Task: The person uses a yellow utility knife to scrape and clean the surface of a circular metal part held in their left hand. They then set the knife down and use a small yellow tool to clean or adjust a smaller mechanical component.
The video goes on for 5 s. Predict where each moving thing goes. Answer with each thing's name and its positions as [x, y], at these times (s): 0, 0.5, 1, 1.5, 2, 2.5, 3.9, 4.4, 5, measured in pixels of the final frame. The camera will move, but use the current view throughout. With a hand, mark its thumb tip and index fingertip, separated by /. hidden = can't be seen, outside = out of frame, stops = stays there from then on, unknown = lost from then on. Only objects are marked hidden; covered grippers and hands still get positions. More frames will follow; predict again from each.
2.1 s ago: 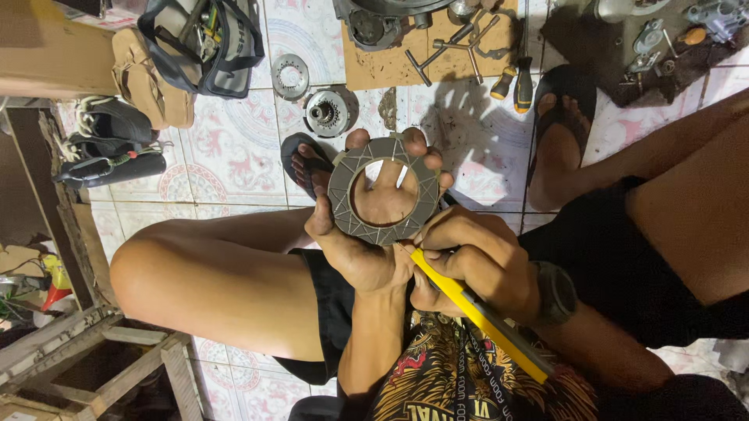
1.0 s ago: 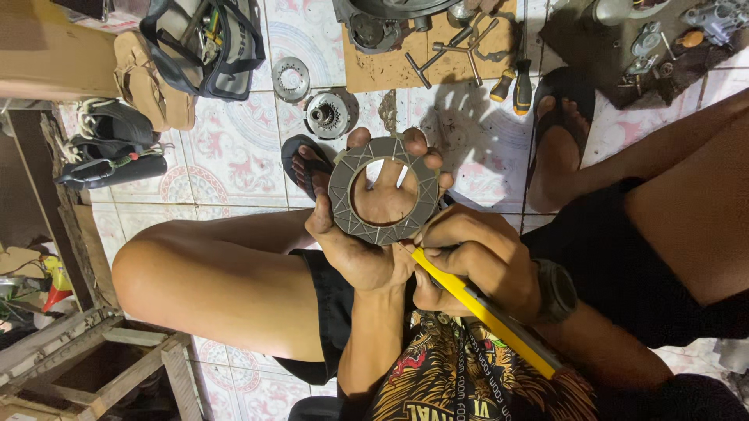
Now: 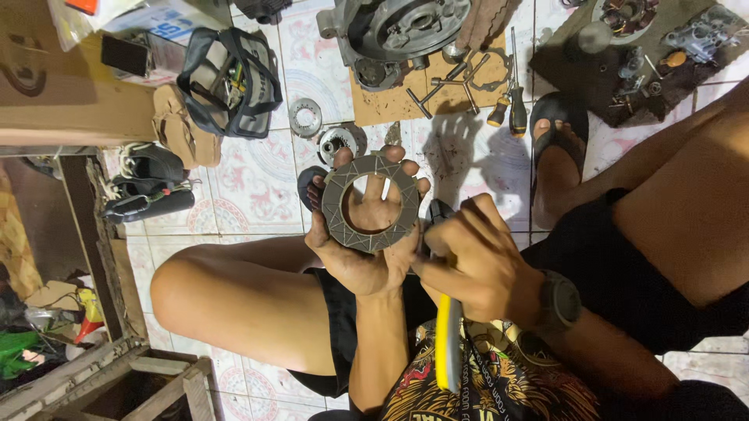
grooved gray metal ring: [371, 203] [380, 202] [378, 198] [378, 195] [371, 205] [377, 206] [367, 199] [368, 139] [344, 92]
yellow utility knife: [447, 327] [438, 310] [468, 300] [448, 325] [503, 298] [489, 290] [446, 328] [562, 331] [502, 120]
left hand: [317, 222]/[345, 163] [325, 220]/[352, 159] [324, 215]/[348, 151] [326, 214]/[343, 152] [302, 223]/[336, 160] [314, 219]/[345, 166] [300, 221]/[332, 147] [272, 133]/[368, 54] [239, 62]/outside
right hand: [421, 272]/[420, 270] [423, 260]/[390, 244] [432, 247]/[410, 236] [419, 275]/[412, 275] [431, 278]/[434, 264] [415, 268]/[420, 253] [420, 271]/[385, 247] [474, 259]/[451, 243] [386, 170]/[373, 118]

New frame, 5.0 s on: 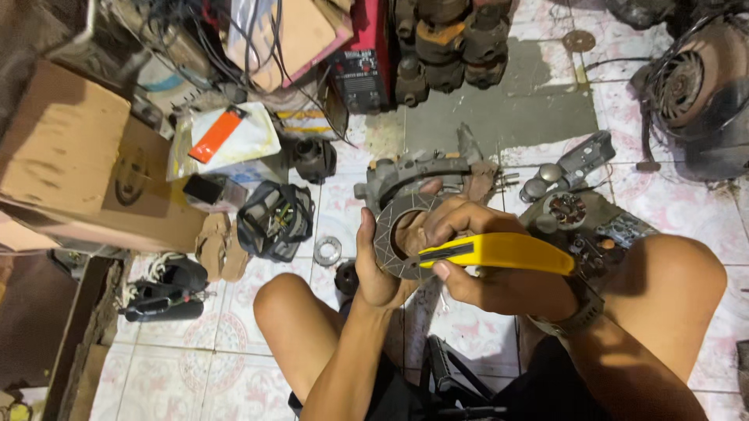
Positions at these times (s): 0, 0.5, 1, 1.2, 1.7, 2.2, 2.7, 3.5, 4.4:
grooved gray metal ring: [412, 234] [411, 240] [419, 243] [418, 243] [421, 244] [432, 255] [434, 256] stops
yellow utility knife: [494, 251] [474, 268] [478, 275] [475, 277] [478, 273] [482, 269] [482, 274] [493, 262] [488, 273]
left hand: [366, 214]/[440, 189] [370, 218]/[440, 205] [378, 220]/[451, 208] [379, 221]/[448, 207] [386, 218]/[446, 209] [406, 224]/[455, 216] [410, 225]/[474, 233] [409, 227]/[444, 239] [412, 228]/[472, 235]
right hand: [440, 270]/[437, 245] [421, 282]/[430, 251] [426, 286]/[430, 263] [424, 287]/[429, 265] [423, 285]/[431, 257] [434, 285]/[439, 268] [436, 291]/[440, 269] [439, 277]/[450, 253] [437, 287]/[445, 266]

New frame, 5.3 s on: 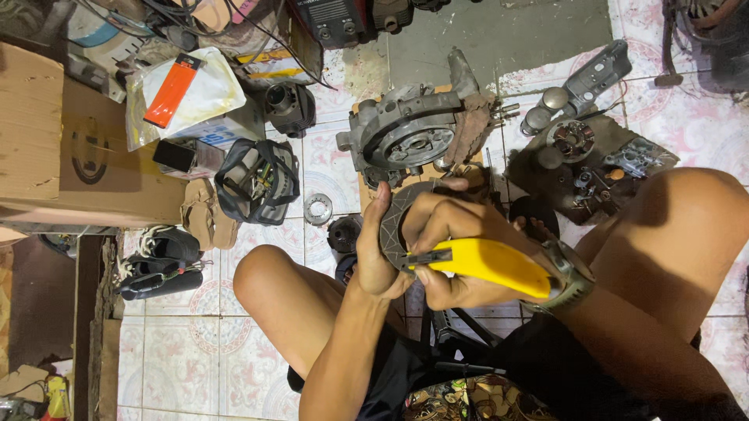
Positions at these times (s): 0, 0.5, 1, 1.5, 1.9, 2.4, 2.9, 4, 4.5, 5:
grooved gray metal ring: [419, 226] [420, 227] [417, 227] [418, 227] [419, 227] [412, 218] [380, 204] [372, 204] stops
yellow utility knife: [476, 258] [477, 257] [476, 253] [471, 251] [483, 243] [557, 219] [491, 234] [470, 253] [469, 259] [470, 251]
left hand: [386, 190]/[455, 186] [387, 192]/[463, 190] [385, 192]/[457, 188] [382, 193]/[451, 193] [377, 190]/[427, 195] [362, 198]/[423, 172] [322, 203]/[370, 158] [324, 214]/[355, 164] stops
right hand: [417, 275]/[425, 249] [419, 275]/[429, 251] [416, 273]/[425, 244] [417, 273]/[426, 252] [419, 255]/[430, 235] [477, 225]/[488, 201] [421, 246]/[431, 219] [404, 252]/[416, 230] stops

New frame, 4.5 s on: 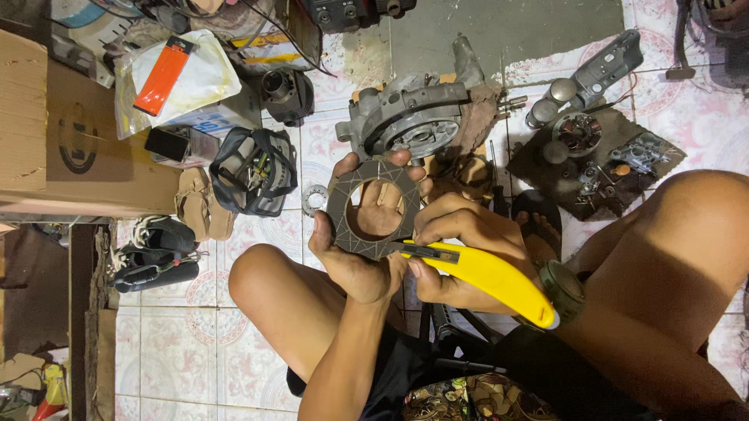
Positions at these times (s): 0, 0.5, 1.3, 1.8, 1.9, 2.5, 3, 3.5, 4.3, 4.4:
yellow utility knife: [481, 270] [483, 262] [479, 261] [481, 261] [488, 255] [484, 274] [483, 281] [482, 281] [485, 277] [487, 271]
right hand: [412, 264]/[425, 241] [410, 264]/[427, 235] [405, 271]/[427, 245] [407, 270]/[426, 244] [413, 261]/[430, 233] [408, 278]/[424, 251] [405, 277]/[419, 258] [407, 283]/[420, 258] [414, 281]/[421, 256] [417, 280]/[421, 253]

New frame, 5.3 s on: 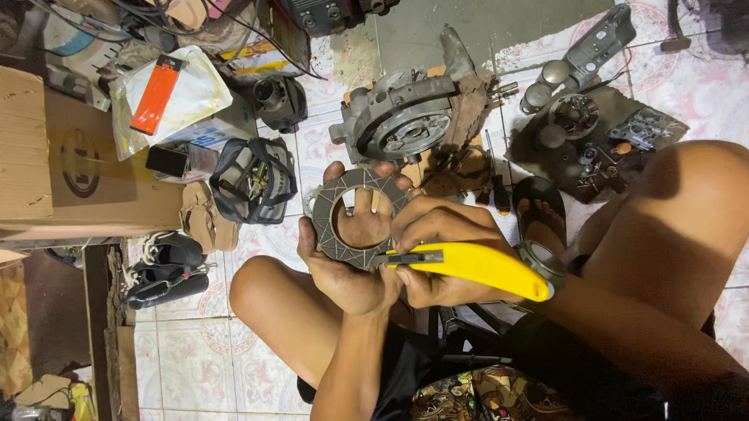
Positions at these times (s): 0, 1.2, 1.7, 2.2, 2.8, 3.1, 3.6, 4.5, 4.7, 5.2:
yellow utility knife: [468, 262] [468, 263] [469, 260] [467, 256] [545, 200] [488, 233] [460, 210] [478, 281] [472, 284] [477, 288]
left hand: [304, 229]/[338, 176] [306, 230]/[340, 178] [306, 232]/[343, 179] [304, 235]/[341, 178] [302, 231]/[340, 173] [306, 224]/[342, 165] [311, 221]/[353, 167] stops
right hand: [399, 275]/[403, 250] [397, 279]/[404, 253] [398, 280]/[404, 251] [398, 277]/[406, 248] [453, 220]/[456, 201] [441, 214]/[452, 195] [397, 228]/[437, 178] [406, 278]/[405, 255] [400, 278]/[395, 258] [395, 280]/[401, 248]

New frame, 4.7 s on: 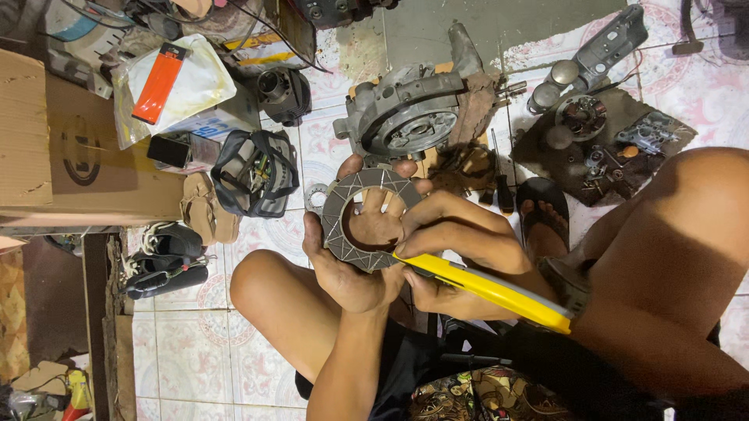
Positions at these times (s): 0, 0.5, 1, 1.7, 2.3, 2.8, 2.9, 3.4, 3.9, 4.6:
yellow utility knife: [481, 288] [486, 292] [481, 289] [476, 293] [473, 297] [470, 305] stops
right hand: [407, 278]/[402, 258] [402, 280]/[409, 248] [403, 278]/[406, 247] [402, 280]/[401, 255] [400, 281]/[401, 256] [401, 290]/[406, 267] [400, 289]/[411, 266] stops

